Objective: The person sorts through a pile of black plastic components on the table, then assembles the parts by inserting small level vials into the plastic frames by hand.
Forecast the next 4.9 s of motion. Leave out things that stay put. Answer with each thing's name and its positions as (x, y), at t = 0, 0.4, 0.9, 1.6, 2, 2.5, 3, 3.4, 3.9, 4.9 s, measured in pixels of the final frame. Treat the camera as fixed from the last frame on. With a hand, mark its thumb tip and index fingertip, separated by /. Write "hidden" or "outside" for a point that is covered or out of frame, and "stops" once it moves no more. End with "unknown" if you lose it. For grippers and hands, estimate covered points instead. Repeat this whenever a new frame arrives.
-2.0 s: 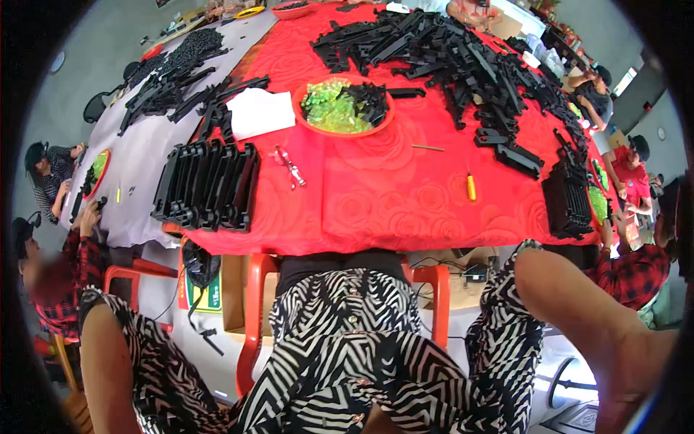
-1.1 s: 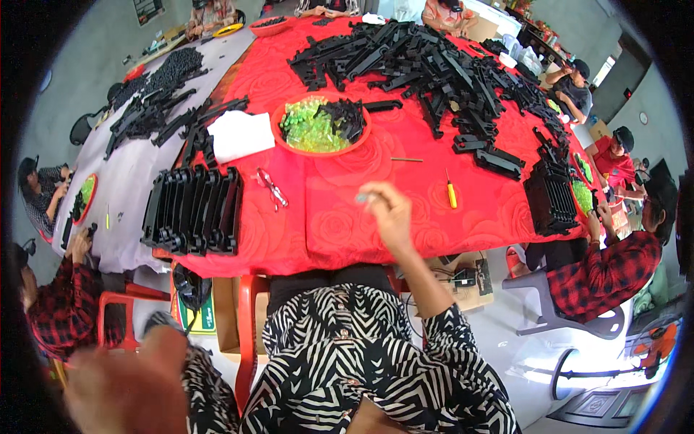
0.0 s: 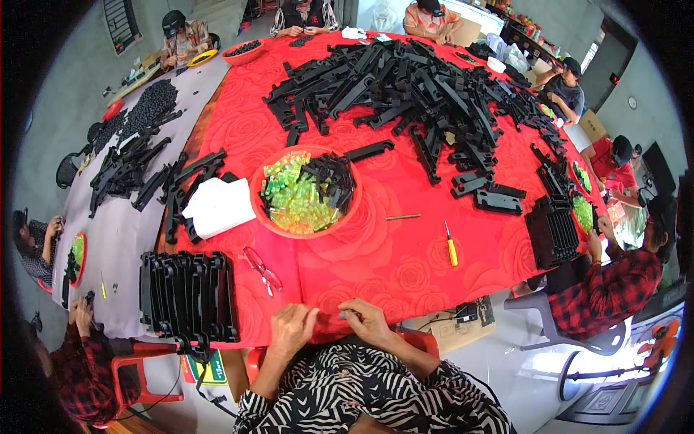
bunch of black plastic frames: (374, 82) (374, 82) (374, 82) (350, 88) (355, 95) (361, 128) (373, 164) (365, 173) stops
left hand: (314, 310)/(308, 314) (401, 235)/(394, 238) (400, 240)/(393, 245) (402, 256)/(404, 254) (399, 258)/(402, 255) (393, 245)/(391, 242) (392, 237)/(391, 237) (391, 240)/(389, 241) (398, 248)/(397, 244) (395, 256)/(394, 251)
right hand: (347, 314)/(342, 308) (438, 207)/(431, 202) (347, 97)/(350, 93) (325, 76)/(338, 69) (326, 79)/(345, 82) (328, 106)/(344, 101) (350, 147)/(350, 125) (366, 122)/(371, 118) (392, 78)/(397, 72) (381, 85)/(390, 74)

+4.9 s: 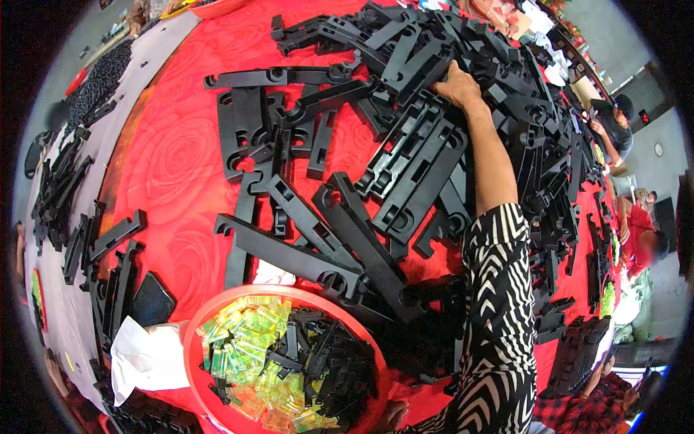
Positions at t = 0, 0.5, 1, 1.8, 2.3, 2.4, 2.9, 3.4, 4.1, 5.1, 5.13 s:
bunch of black plastic frames: (374, 250) (399, 224) (409, 244) (424, 232) (424, 232) (389, 229) (417, 243) (442, 268) (446, 240) (469, 384) (469, 384)
left hand: (406, 388)/(405, 380) (410, 404)/(409, 396) (409, 394)/(407, 387) (408, 397)/(405, 389) (420, 408)/(419, 397) (404, 406)/(402, 395) (411, 395)/(410, 388) (406, 393)/(404, 387) (418, 389)/(415, 386) outside outside
right hand: (435, 84)/(451, 68) (447, 114)/(435, 95) (426, 182)/(427, 161) (449, 104)/(458, 94) (424, 85)/(428, 77) (401, 101)/(405, 90) (404, 169)/(413, 158) (447, 167)/(441, 169) (490, 179)/(501, 161) outside outside

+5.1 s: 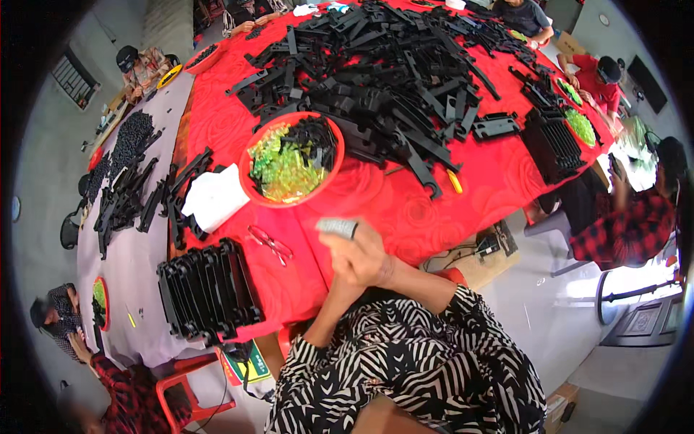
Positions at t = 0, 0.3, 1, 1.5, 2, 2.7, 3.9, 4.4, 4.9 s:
yellow-handled screwdriver: (454, 181) (454, 181) (453, 180) (486, 170) (310, 300) outside hidden hidden hidden
left hand: (378, 254)/(376, 244) (368, 302)/(368, 301) (369, 289)/(369, 290) (355, 279)/(357, 281) (294, 336)/(279, 322) outside outside outside (331, 320)/(331, 315)
right hand: (334, 251)/(325, 233) (353, 300)/(346, 290) (460, 184)/(470, 180) (491, 181)/(492, 182) (320, 296)/(321, 298) (272, 288)/(274, 292) (285, 259)/(284, 259) (287, 290)/(284, 289) (340, 268)/(334, 265)

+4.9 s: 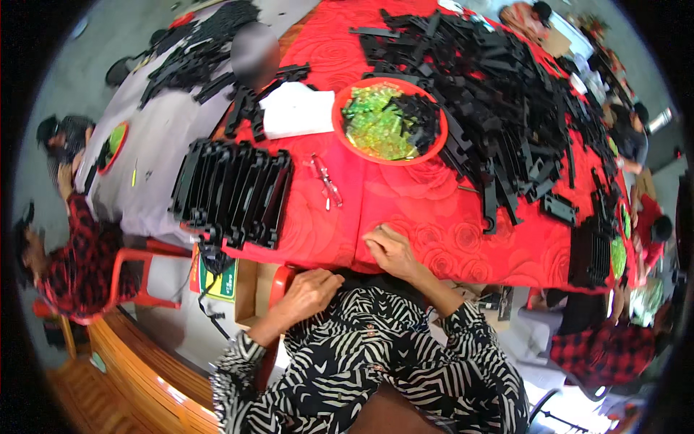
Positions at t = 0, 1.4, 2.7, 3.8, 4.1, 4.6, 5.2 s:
long black plastic level frame: (489, 203) (489, 203) (489, 203) (489, 203) (489, 203) (491, 185) (412, 198)
left hand: (336, 286)/(339, 281) (341, 286)/(335, 286) (347, 289)/(342, 283) (344, 288)/(338, 282) (344, 289)/(341, 284) (349, 290)/(345, 283) (321, 211)/(321, 206)
right hand: (369, 242)/(366, 237) (464, 209)/(474, 202) (388, 195)/(384, 192) (376, 218)/(376, 207) (454, 191)/(461, 179) (487, 200)/(499, 194) (423, 221)/(436, 213)

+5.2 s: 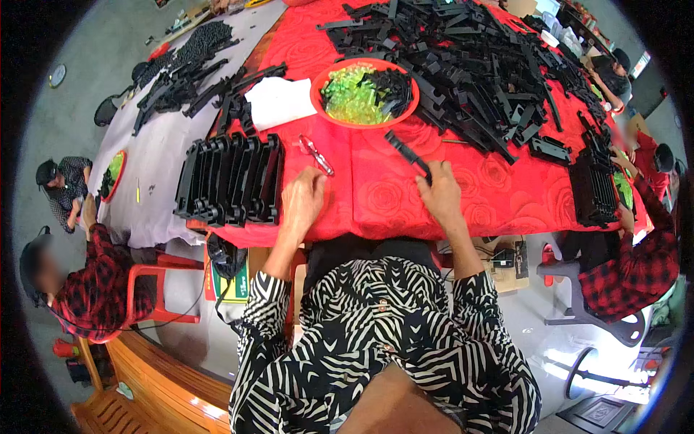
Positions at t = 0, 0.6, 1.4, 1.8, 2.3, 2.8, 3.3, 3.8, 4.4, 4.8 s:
red-framed eyeglasses: (317, 155) (335, 155) (379, 208) (373, 211) (365, 228) (367, 227) (377, 224) (385, 246) (411, 358) (406, 381)
long black plastic level frame: (411, 156) (424, 162) (431, 171) stops
left hand: (327, 177)/(327, 173) (320, 156)/(320, 149) (371, 213)/(366, 202) (360, 212)/(355, 204) (347, 211)/(343, 207) (343, 208)/(341, 203) (350, 211)/(344, 206) (319, 244)/(303, 232) (316, 421)/(268, 408) outside
right hand: (426, 178)/(437, 169) (429, 181)/(440, 170) (400, 215)/(402, 200) (398, 214)/(398, 195) (400, 218)/(394, 201) (400, 216)/(399, 204) (416, 206)/(413, 197) (456, 235)/(456, 211) (546, 325)/(514, 338) (531, 378)/(552, 359)

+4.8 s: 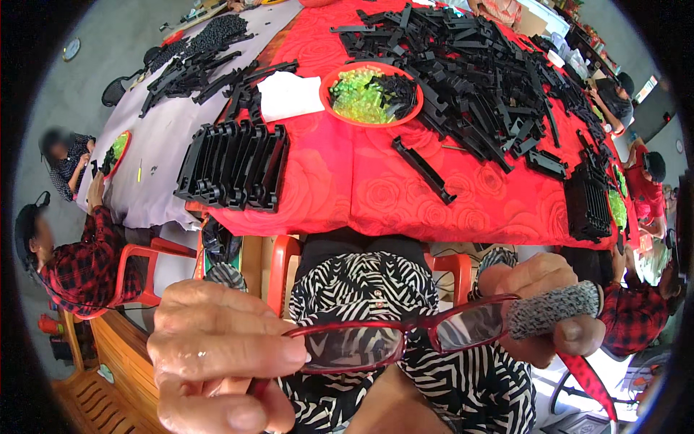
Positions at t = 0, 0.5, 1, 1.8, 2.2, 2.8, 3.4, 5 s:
red-framed eyeglasses: (412, 330) (433, 373) (542, 388) (591, 389) hidden hidden hidden hidden
long black plastic level frame: (424, 170) (424, 170) (424, 170) (424, 170) (424, 170) (424, 170) (426, 172) (340, 175)
left hand: outside/(247, 424) outside outside unknown
right hand: (532, 346)/(550, 328) (560, 408)/(609, 379) (569, 415)/(576, 402) (589, 424)/(607, 395) (581, 409)/(608, 421) (595, 365)/(615, 353) (450, 171)/(453, 164) (385, 177)/(376, 179)

